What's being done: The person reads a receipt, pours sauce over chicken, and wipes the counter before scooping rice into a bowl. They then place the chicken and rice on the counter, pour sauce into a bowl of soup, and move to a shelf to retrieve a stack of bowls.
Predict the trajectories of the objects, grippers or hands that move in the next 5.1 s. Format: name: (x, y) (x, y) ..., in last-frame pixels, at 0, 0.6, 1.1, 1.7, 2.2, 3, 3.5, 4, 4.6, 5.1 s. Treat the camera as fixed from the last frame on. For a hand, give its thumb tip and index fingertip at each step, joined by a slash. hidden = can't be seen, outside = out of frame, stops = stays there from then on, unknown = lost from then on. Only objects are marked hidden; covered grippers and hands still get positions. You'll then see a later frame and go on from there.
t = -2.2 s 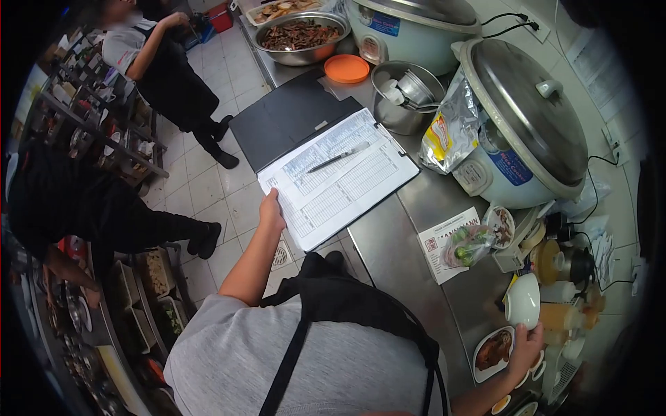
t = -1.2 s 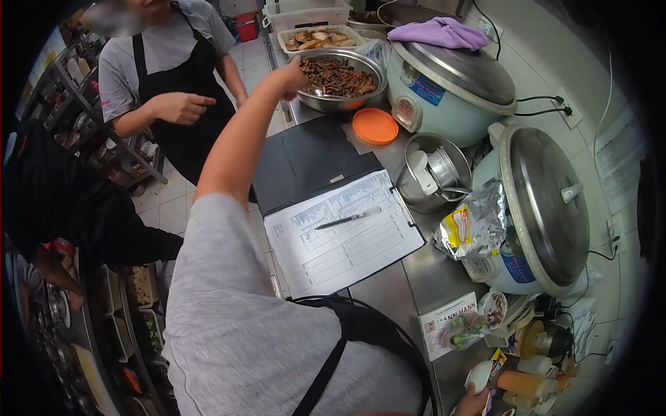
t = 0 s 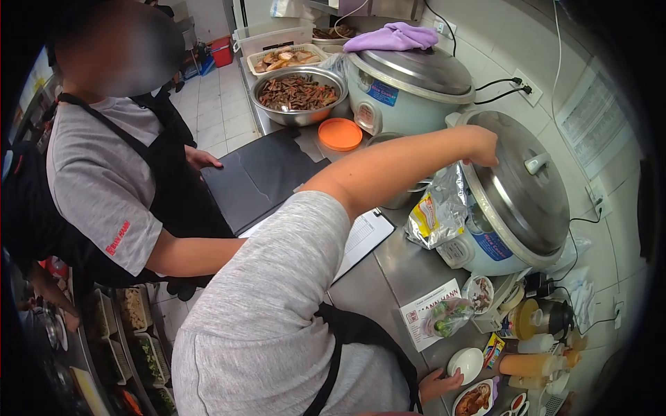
left hand: (493, 165)/(489, 144) (525, 190)/(519, 170) (304, 86)/(296, 74) (324, 210)/(337, 189) unknown

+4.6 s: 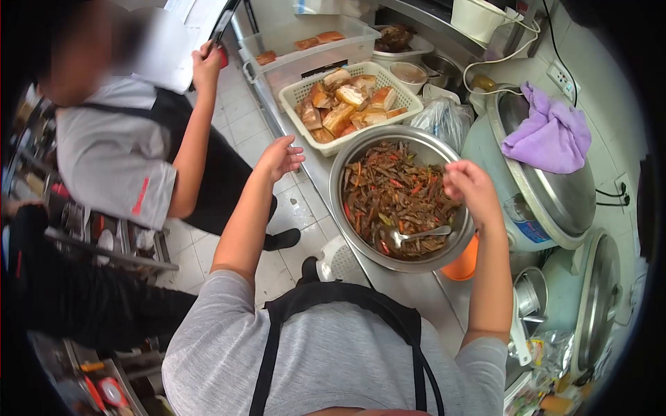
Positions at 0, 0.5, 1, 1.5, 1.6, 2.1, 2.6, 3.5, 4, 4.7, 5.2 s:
white basket of pork pieces: (350, 105) (343, 105) (311, 125) (309, 125) (309, 125) (306, 121) (301, 116) (296, 33) (297, 36) (306, 36) (306, 36)
clear plastic bag: (442, 123) (442, 123) (419, 108) (421, 100) (408, 94) (365, 74) stops
steel bowl of stir-fried meat: (402, 199) (402, 199) (402, 199) (402, 199) (402, 199) (402, 199) (402, 199) (402, 199) (402, 199) (406, 199) (333, 147)
left hand: (291, 135)/(296, 139) (302, 120)/(302, 116) (259, 145)/(260, 137) (258, 149)/(258, 140) (258, 148)/(259, 139) (258, 145)/(260, 137) (245, 142)/(244, 132) (235, 36)/(235, 35) (258, 43)/(258, 49) (350, 148)/(355, 143) (271, 128)/(273, 124)
right hand: (452, 172)/(448, 169) (408, 107)/(413, 108) (422, 91)/(436, 78) (427, 77)/(432, 78) (420, 65)/(423, 64) (371, 91)/(391, 96) (363, 87)/(371, 92) (361, 21)/(364, 23) (337, 24)/(341, 16) (452, 247)/(457, 248) (385, 73)/(410, 56)

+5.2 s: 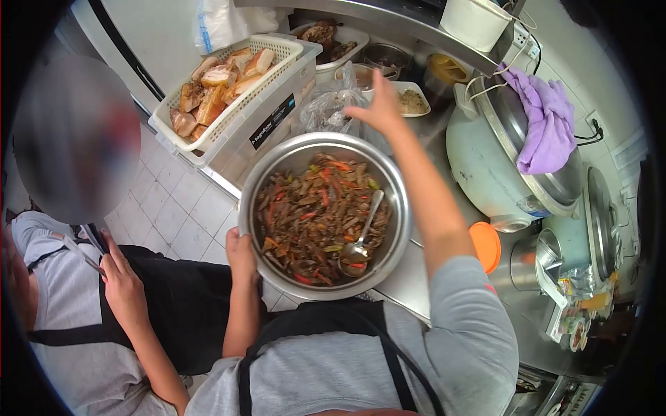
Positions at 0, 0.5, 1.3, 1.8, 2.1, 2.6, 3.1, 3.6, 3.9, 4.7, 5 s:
clear plastic bag: (333, 108) (384, 108) (386, 117) stops
steel bowl of stir-fried meat: (325, 216) (319, 184) (333, 183) stops
container with orange lid: (484, 248) (484, 248) (504, 252) stops
steel rice cooker lid: (598, 224) (598, 224) (598, 224) (598, 224) (598, 224) (598, 224) (596, 223) (602, 203) (571, 173) (564, 150) (564, 150)
left hand: (248, 235)/(247, 228) (247, 205)/(247, 200) (263, 219)/(234, 216) (496, 260)/(481, 247) (488, 267)/(476, 251) (552, 292)/(549, 276) (523, 329)/(523, 322) (513, 317)/(515, 309) (494, 317)/(495, 309) (509, 305)/(511, 297) (520, 321)/(522, 314)
right hand: (352, 104)/(376, 72) (402, 90)/(404, 86) (496, 273)/(501, 263) (510, 321)/(516, 310) (521, 321)/(523, 319) (622, 275)/(620, 272) (615, 221)/(614, 225) (628, 205)/(623, 210) (596, 149)/(594, 156) (560, 283)/(560, 281) (554, 289)/(553, 283)

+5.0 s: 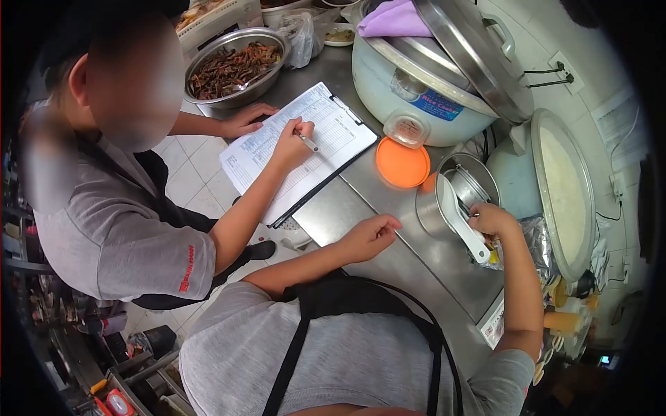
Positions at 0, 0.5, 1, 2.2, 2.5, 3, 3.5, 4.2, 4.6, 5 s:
small white rice bowl: (528, 335) (528, 335) (528, 335) (530, 340) (533, 349) (547, 299) (481, 189) (550, 163) (562, 150) (545, 140)
white rice paddle: (465, 208) (471, 209) (519, 203) (539, 376) (558, 377) (582, 216) (555, 171) (563, 190) (591, 159) (551, 146)
left hand: (393, 236)/(398, 228) (370, 237)/(374, 231) (375, 242)/(380, 235) (522, 346)/(512, 334) (527, 349)/(529, 340) (544, 310)/(553, 280) (465, 190)/(473, 174) (567, 169)/(550, 148) (577, 153)/(562, 140) (554, 138)/(545, 131)
right hand: (469, 225)/(473, 223) (486, 217)/(486, 220) (539, 238)/(538, 221) (523, 383)/(527, 373) (545, 383)/(549, 377) (589, 238)/(591, 220) (561, 182)/(558, 176) (571, 209)/(565, 197) (595, 187)/(595, 169) (563, 156)/(560, 147)

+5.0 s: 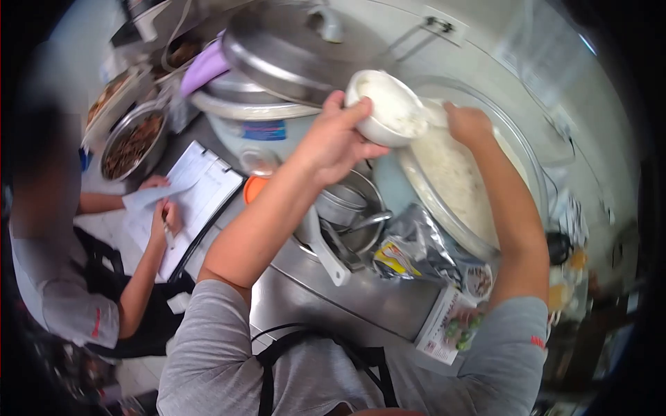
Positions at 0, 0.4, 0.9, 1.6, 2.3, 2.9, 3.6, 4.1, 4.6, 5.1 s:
small white rice bowl: (385, 108) (380, 123) (421, 122) (452, 121) (424, 121) (450, 133) (445, 126) (451, 132) (432, 143) (400, 131)
white rice paddle: (434, 112) (440, 162) (481, 134) (496, 166) (497, 146) (486, 108) (481, 121) (487, 116) (474, 124) (452, 135)
left hand: (365, 97)/(369, 96) (369, 114)/(339, 110) (416, 110)/(402, 103) (447, 113)/(443, 105) (415, 118)/(406, 98) (447, 127)/(426, 108) (435, 120)/(446, 111) (449, 143)/(409, 109) (427, 142)/(399, 120) (405, 152)/(349, 123)
right hand: (455, 117)/(449, 108) (451, 166)/(447, 153) (503, 168)/(495, 159) (525, 202)/(519, 170) (514, 183)/(509, 156) (512, 162)/(498, 121) (509, 185)/(509, 146) (502, 173)/(499, 133) (517, 180)/(497, 135) (433, 204)/(453, 155)

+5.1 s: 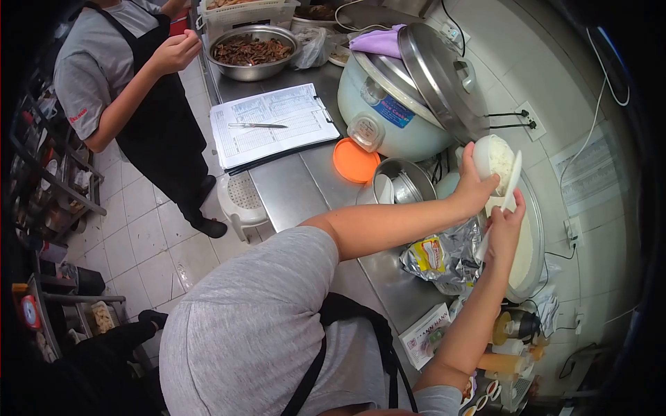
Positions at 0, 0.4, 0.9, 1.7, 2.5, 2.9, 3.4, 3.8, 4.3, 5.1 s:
small white rice bowl: (493, 164) (436, 143) (351, 150) (333, 189) (326, 196) (340, 264) (396, 371) (416, 387) (442, 405) outside
steel rice cooker lid: (445, 83) (445, 83) (445, 83) (483, 113) (512, 225) (516, 220) (516, 220) (516, 220) (516, 220) hidden
white rice paddle: (512, 185) (474, 186) (421, 208) (421, 208) (421, 208) (421, 208) (421, 208) hidden hidden hidden
white dish of chicken: hidden hidden hidden hidden (459, 395) (459, 395) (458, 397) (455, 394) outside outside
left hand: (492, 175)/(468, 144) (424, 144)/(421, 128) (326, 141)/(344, 144) (317, 177)/(330, 177) (310, 187)/(322, 188) (325, 258)/(339, 256) (396, 368)/(399, 363) (420, 382)/(420, 380) (445, 403)/(445, 398) outside
right hand: (495, 209)/(513, 191) (488, 210)/(489, 191) (469, 115)/(470, 118) (529, 103)/(537, 97) (534, 213)/(543, 210) outside outside (452, 412)/(450, 409) outside outside

